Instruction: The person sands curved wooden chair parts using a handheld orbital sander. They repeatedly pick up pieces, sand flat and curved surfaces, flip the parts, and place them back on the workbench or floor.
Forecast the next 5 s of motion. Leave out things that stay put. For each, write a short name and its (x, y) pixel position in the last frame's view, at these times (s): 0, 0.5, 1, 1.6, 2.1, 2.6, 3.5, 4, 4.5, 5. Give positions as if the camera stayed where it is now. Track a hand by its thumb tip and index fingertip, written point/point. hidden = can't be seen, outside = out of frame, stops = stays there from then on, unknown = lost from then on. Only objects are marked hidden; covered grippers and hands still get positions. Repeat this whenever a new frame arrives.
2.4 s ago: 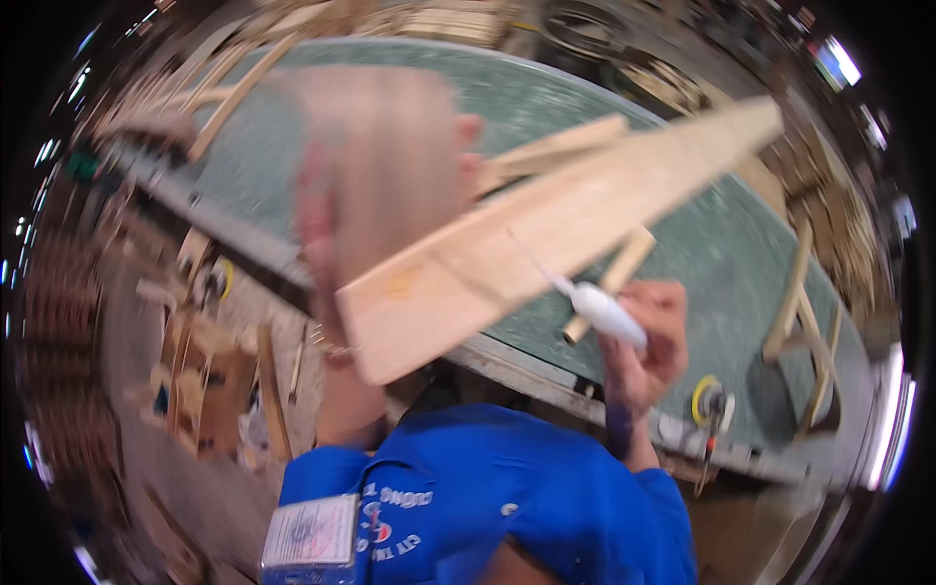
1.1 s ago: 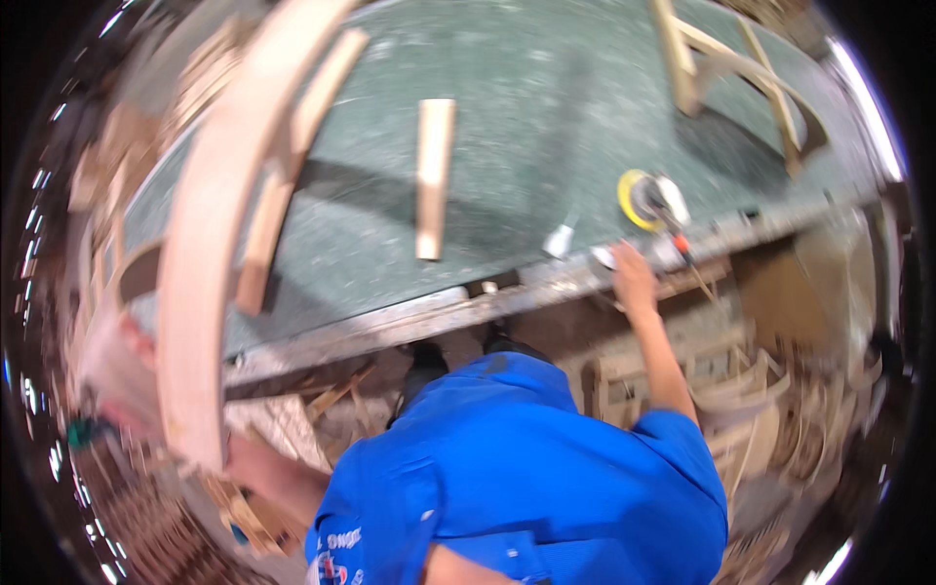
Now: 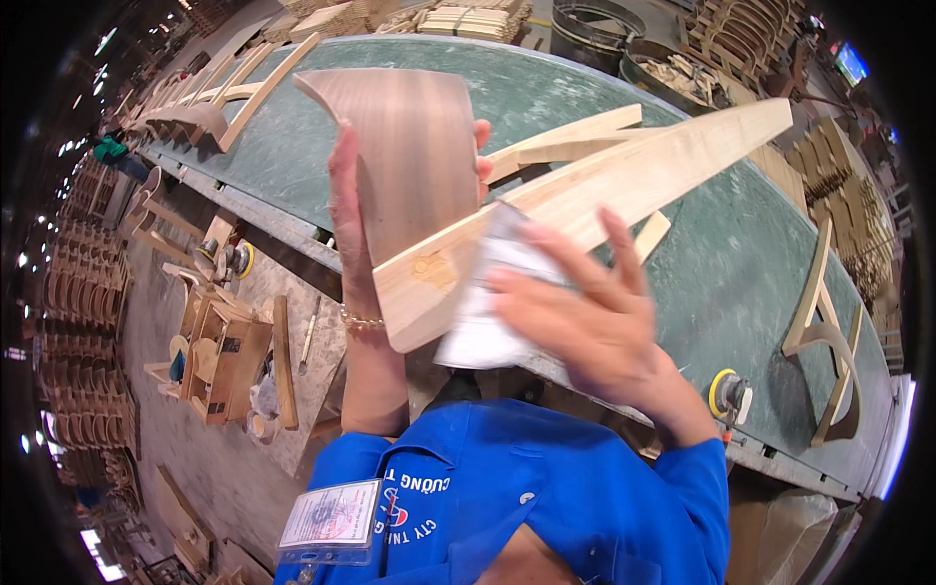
wooden chair back frame with curved backrest: (475, 197) (539, 208) (504, 193) (496, 173) (477, 166) (448, 152) (493, 166) (497, 164) (503, 160) (529, 180)
white folded sandpaper: (497, 300) (676, 411) (666, 412) stops
orbital sander with yellow pad: (730, 396) (730, 396) (736, 396) (509, 302) (535, 234) (512, 202) (489, 312) (600, 235) (544, 282) (749, 190)
left hand: (338, 131)/(446, 111) (357, 196)/(434, 138) (353, 141)/(448, 120) (364, 119)/(485, 116) (372, 109)/(490, 110) (378, 111)/(463, 92) (379, 102)/(487, 101) (386, 105)/(494, 104) (388, 115)/(496, 112) (380, 119)/(465, 102)
right hand: (544, 322)/(528, 296) (678, 420)/(688, 420) (733, 393)/(757, 373) (523, 380)/(495, 308) (545, 307)/(558, 212) (537, 254)/(538, 148) (497, 392)/(457, 323) (590, 308)/(611, 217) (544, 362)/(521, 290) (751, 203)/(784, 160)

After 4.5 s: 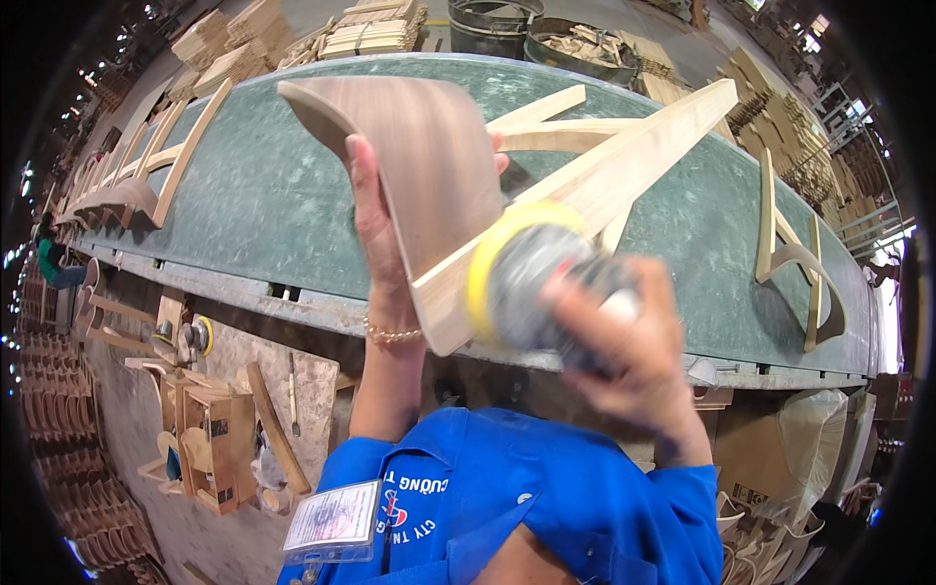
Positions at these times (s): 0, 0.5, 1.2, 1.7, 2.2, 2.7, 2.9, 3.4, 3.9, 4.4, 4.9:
wooden chair back frame with curved backrest: (475, 168) (496, 182) (447, 98) (547, 160) (558, 188) (426, 110) (338, 104) (330, 148) (372, 228) (473, 99) (412, 192)
orbital sander with yellow pad: (548, 285) (702, 144) (544, 281) (538, 266) (538, 266) (540, 271) (540, 272) (562, 256) (338, 128) (314, 171) (526, 131)
left hand: (342, 143)/(454, 118) (331, 149)/(415, 113) (282, 39)/(372, 28) (491, 187)/(535, 193) (356, 140)/(383, 126) (198, 51)/(246, 15) (230, 63)/(292, 27) (358, 247)/(381, 167) (411, 280)/(401, 214) (415, 284)/(402, 227) (416, 294)/(413, 220)
right hand: (567, 362)/(542, 303) (706, 156)/(730, 111) (544, 297)/(549, 250) (666, 293)/(636, 274) (654, 338)/(640, 329) (524, 283)/(526, 262) (547, 279)/(562, 243) (564, 261)/(580, 220) (383, 156)/(279, 79) (336, 212)/(235, 168) (563, 170)/(567, 75)

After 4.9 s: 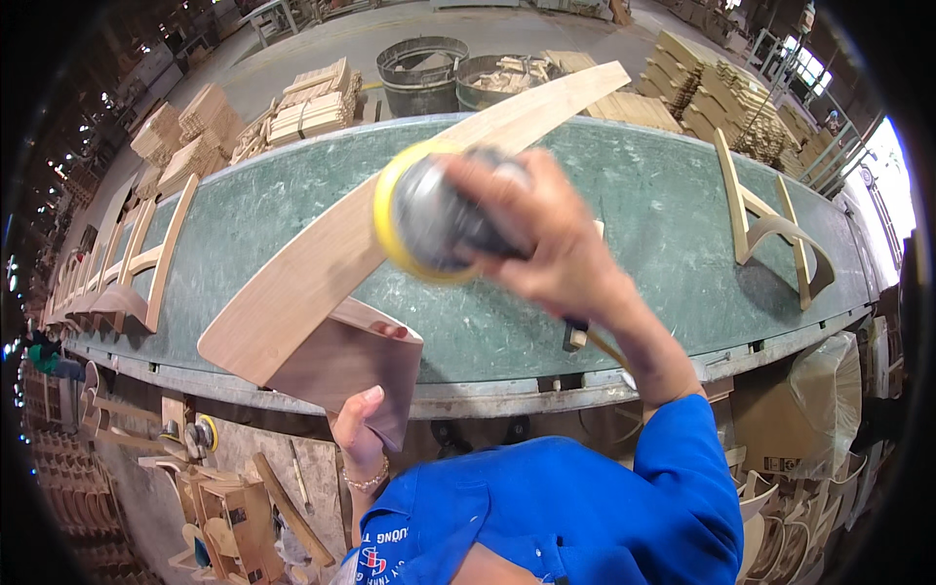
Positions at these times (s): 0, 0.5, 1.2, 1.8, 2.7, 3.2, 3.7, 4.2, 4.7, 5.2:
wooden chair back frame with curved backrest: (351, 300) (391, 305) (398, 349) (396, 353) (537, 452) (489, 458) (499, 468) (489, 481) (488, 480) (483, 473)
orbital sander with yellow pad: (446, 212) (584, 259) hidden hidden hidden (560, 324) stops
left hand: (372, 395)/(360, 324) (295, 410)/(342, 343) (359, 520)/(341, 504) (334, 533)/(343, 492) (328, 526)/(351, 491) (372, 498)/(375, 476) (366, 479)/(377, 481) (362, 486)/(374, 487) (359, 511)/(359, 504) (363, 515)/(362, 507)
right hand: (481, 251)/(455, 162) (584, 273)/(615, 218) (522, 230)/(518, 237) (493, 227)/(488, 232) (616, 505)/(609, 499) (547, 471)/(540, 467) (616, 481)/(606, 474) (600, 477)/(587, 476) (598, 497)/(594, 487) (593, 405)/(606, 387)

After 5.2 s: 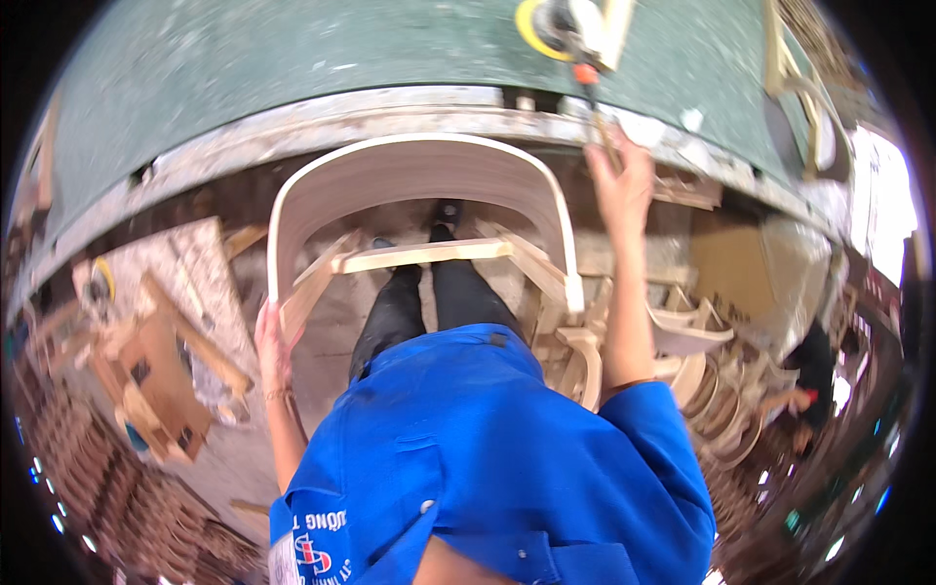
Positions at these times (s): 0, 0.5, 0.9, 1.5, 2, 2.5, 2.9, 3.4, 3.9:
wooden chair back frame with curved backrest: (424, 227) (414, 224) (425, 214) (429, 213) (430, 209) (435, 208) (434, 208) (434, 210) (431, 218)
orbital sander with yellow pad: (560, 25) (540, 42) (276, 283) (284, 267) (283, 253) (287, 244) (292, 249) (295, 246) (288, 210)
left hand: (272, 305)/(273, 293) (291, 303)/(280, 289) (313, 302)/(291, 291) stops
right hand: (593, 149)/(615, 131) (534, 43)/(539, 2) (292, 286)/(242, 273) (293, 277)/(239, 263) (292, 274)/(238, 263) (294, 269)/(241, 257) (292, 272)/(243, 258) (290, 273)/(243, 258) (275, 242)/(222, 235)

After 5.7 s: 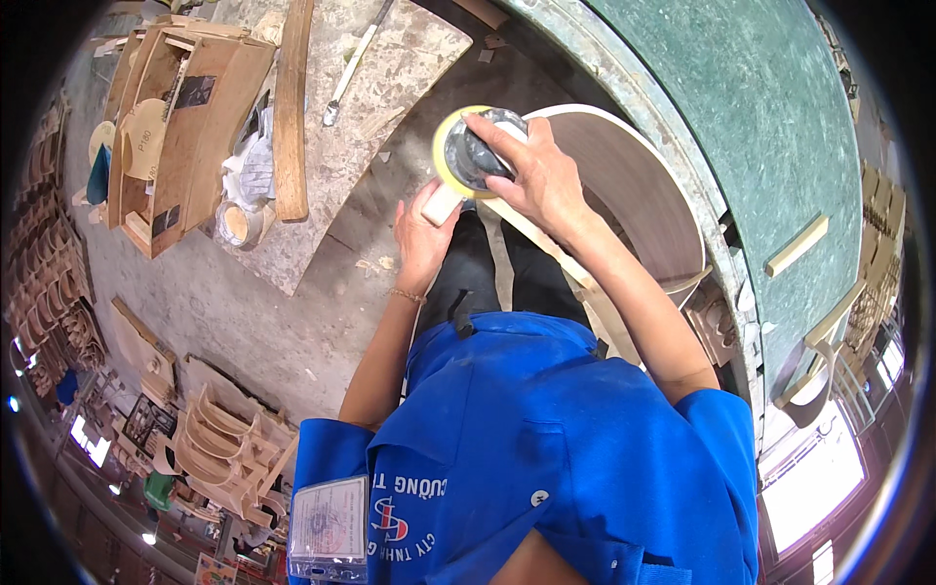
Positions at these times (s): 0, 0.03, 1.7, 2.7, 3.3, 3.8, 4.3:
wooden chair back frame with curved backrest: (592, 212) (592, 213) (571, 204) stops
orbital sander with yellow pad: (480, 151) (480, 148) (779, 174) stops
short pale wooden stick: hidden hidden (806, 265) (676, 239) (660, 270) (677, 282) (667, 283)
chisel with tape-wrapped handle: (354, 64) (354, 64) (354, 64) (526, 94) (477, 79) (507, 100) (510, 106)
left hand: (461, 203)/(442, 178) (460, 203)/(442, 179) (357, 97)/(349, 96) (548, 153)/(555, 125) (477, 134)/(491, 112) (488, 150)/(505, 137) (489, 157)/(508, 145)
right hand: (496, 172)/(474, 112) (493, 175)/(471, 116) (787, 253)/(782, 247) (594, 242)/(658, 213) (625, 259)/(657, 247) (652, 268)/(678, 262) (648, 272)/(689, 250)

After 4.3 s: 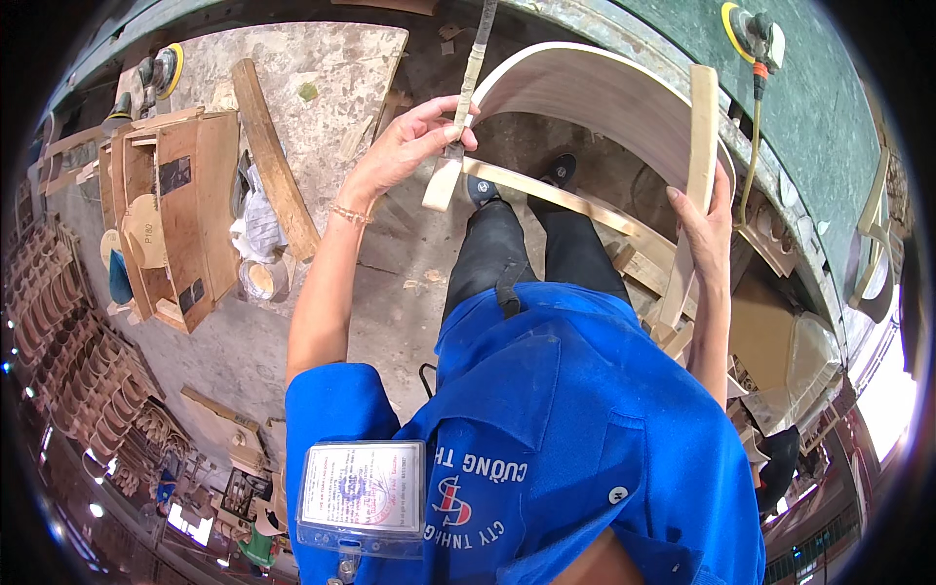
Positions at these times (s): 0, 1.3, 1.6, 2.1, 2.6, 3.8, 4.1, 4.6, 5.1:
short pale wooden stick: (696, 190) (719, 135) (704, 131) (705, 140) (693, 148) (583, 106) (692, 123) (675, 148) (822, 149)
chisel with tape-wrapped handle: (471, 78) (382, 70) (473, 79) (447, 80) (454, 85) (476, 109) (375, 75) (333, 93) (333, 93)
left hand: (462, 129)/(478, 112) (395, 121)/(408, 103) (457, 138)/(475, 122) (444, 133)/(461, 117) (449, 135)/(466, 120) (454, 151)/(471, 139) (374, 127)/(387, 110) (403, 147)/(389, 118) (450, 135)/(441, 139)
right hand: (675, 190)/(707, 151) (697, 179)/(723, 74) (686, 183)/(717, 76) (688, 206)/(717, 98) (678, 217)/(702, 113) (644, 190)/(627, 81) (677, 191)/(697, 81) (672, 202)/(704, 142) (790, 159)/(790, 159)

